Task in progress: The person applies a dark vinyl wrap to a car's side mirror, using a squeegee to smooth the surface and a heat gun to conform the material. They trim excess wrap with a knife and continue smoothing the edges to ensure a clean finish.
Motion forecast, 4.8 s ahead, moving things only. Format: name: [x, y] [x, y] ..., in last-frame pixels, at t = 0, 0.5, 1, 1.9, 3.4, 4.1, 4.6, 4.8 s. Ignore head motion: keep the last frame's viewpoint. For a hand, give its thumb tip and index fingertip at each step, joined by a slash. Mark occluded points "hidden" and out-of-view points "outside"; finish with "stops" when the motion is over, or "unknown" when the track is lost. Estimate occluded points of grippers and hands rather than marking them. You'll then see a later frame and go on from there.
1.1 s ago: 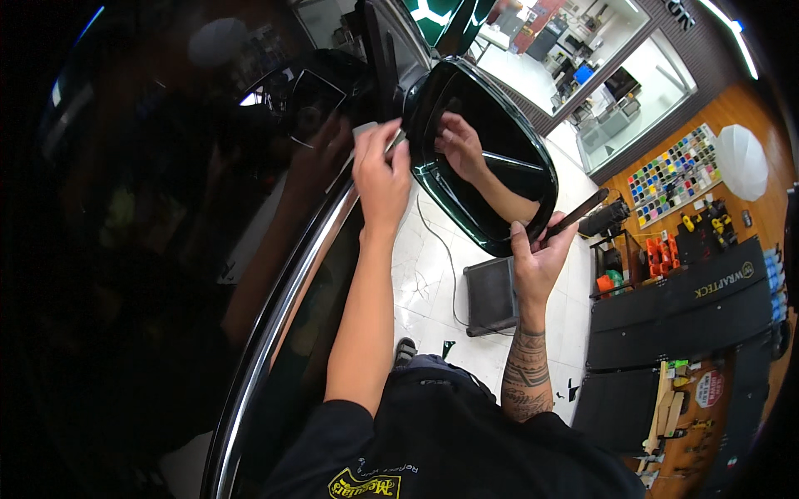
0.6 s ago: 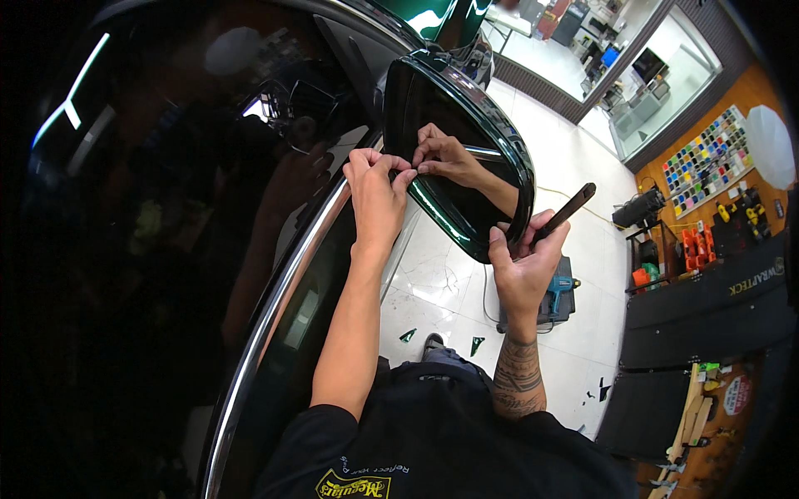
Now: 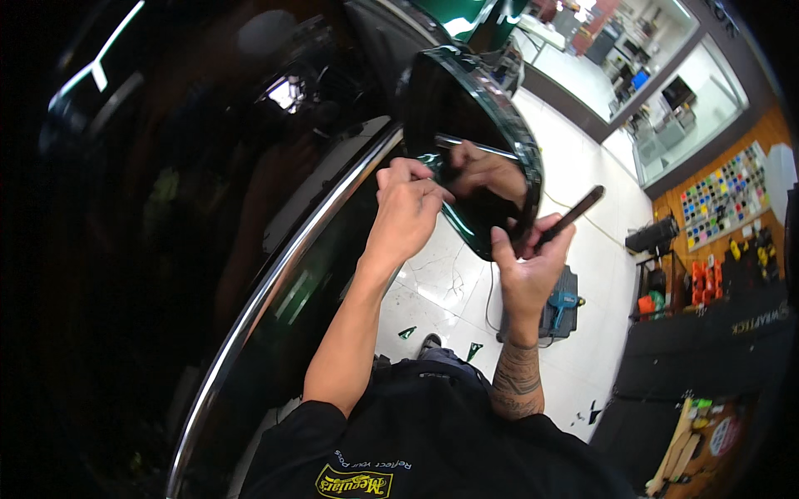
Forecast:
slim black utility knife: [569, 217] [587, 205] [595, 208] [584, 247] [505, 391] outside hidden hidden
left hand: [433, 194]/[439, 186] [441, 174]/[431, 147] [440, 87]/[419, 63] [518, 174]/[481, 108] [480, 389]/[490, 395] outside outside outside
right hand: [494, 228]/[538, 226] [517, 223]/[554, 215] [521, 218]/[561, 208] [544, 259]/[570, 227] [537, 384]/[522, 383] [611, 492]/outside outside outside

